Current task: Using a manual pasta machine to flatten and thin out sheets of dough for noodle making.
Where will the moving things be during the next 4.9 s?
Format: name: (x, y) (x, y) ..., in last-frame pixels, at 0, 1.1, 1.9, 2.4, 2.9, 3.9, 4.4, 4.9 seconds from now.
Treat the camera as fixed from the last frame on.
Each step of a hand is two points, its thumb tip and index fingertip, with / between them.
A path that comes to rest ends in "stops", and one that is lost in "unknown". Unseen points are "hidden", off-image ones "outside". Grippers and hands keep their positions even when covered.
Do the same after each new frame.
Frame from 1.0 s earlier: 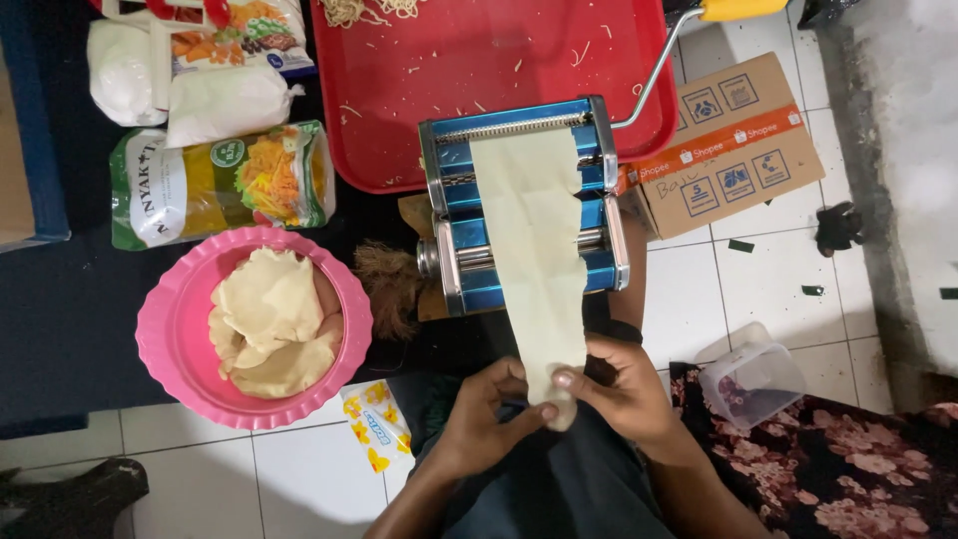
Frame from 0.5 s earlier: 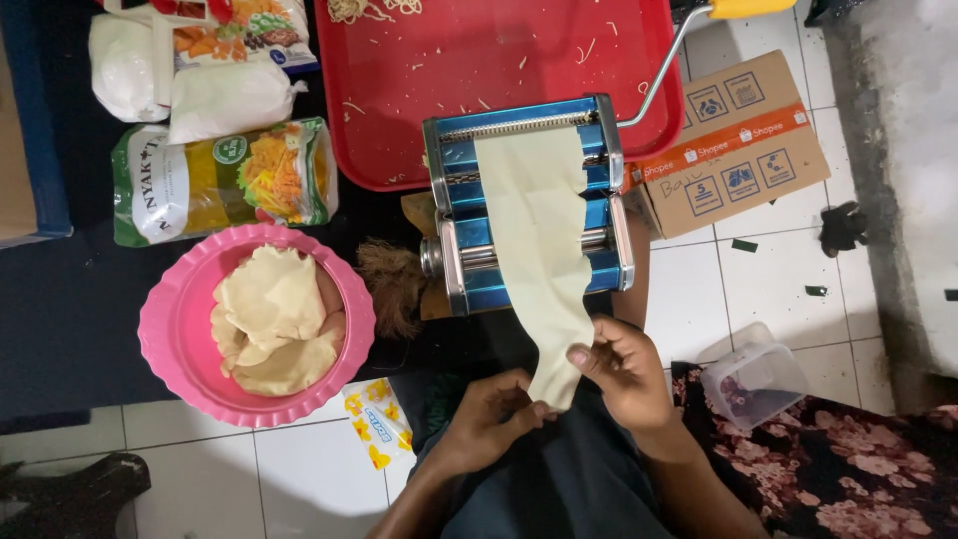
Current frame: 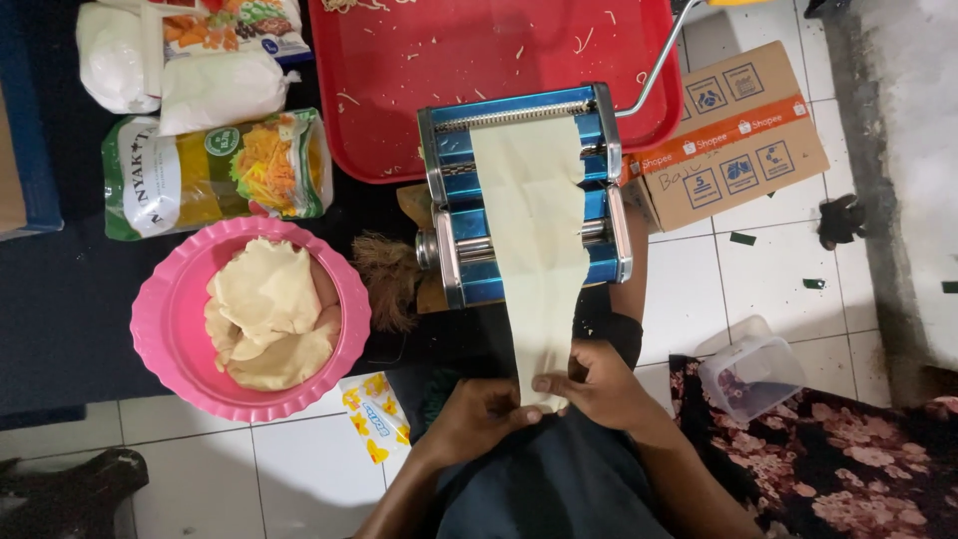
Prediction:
left hand: (538, 414)/(515, 420) (550, 422)/(542, 402) (542, 420)/(529, 423) (510, 395)/(481, 385) (503, 394)/(498, 396) (504, 386)/(511, 379) (543, 416)/(533, 395) (535, 355)/(525, 324)
right hand: (532, 384)/(542, 378) (548, 391)/(551, 394) (537, 404)/(533, 383) (519, 374)/(519, 356) (535, 354)/(528, 336) (532, 388)/(530, 372) (533, 416)/(550, 428) (537, 387)/(535, 378)

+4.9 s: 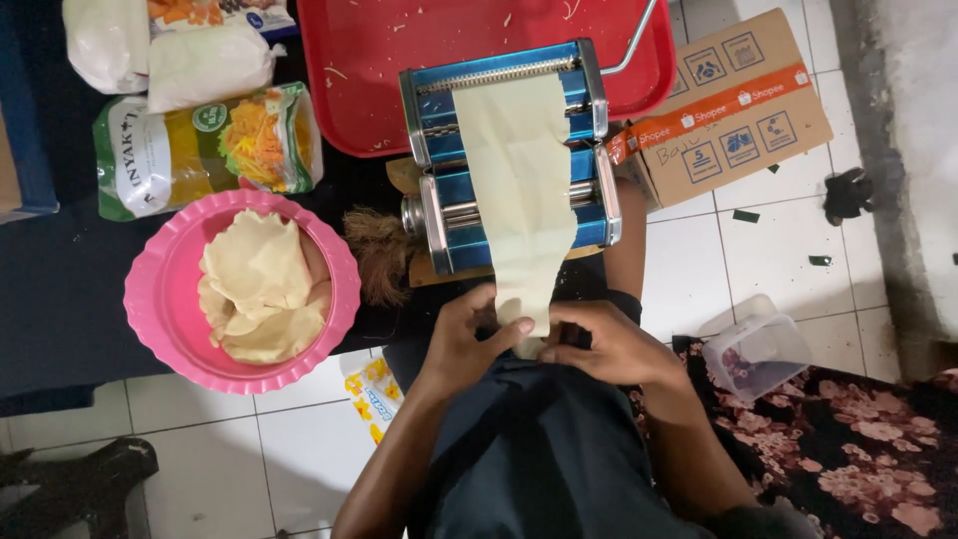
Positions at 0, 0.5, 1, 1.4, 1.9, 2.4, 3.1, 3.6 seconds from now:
flat pale dough sheet: (521, 201) (518, 189) (519, 177) stops
pasta machine crank with yellow grip: (651, 4) (651, 4) (651, 4) outside (640, 16) (634, 69) (690, 119) outside
left hand: (530, 322)/(519, 293) (510, 295)/(502, 285) (665, 169)/(649, 108) (635, 128)/(620, 76) (627, 134)/(612, 78) (627, 131)/(615, 87) (637, 121)/(617, 85) (632, 127)/(620, 107)
right hand: (532, 355)/(530, 345) (533, 288)/(545, 282) (734, 29)/outside outside outside/(661, 15) (627, 60)/(641, 93) (721, 132)/(728, 149) outside

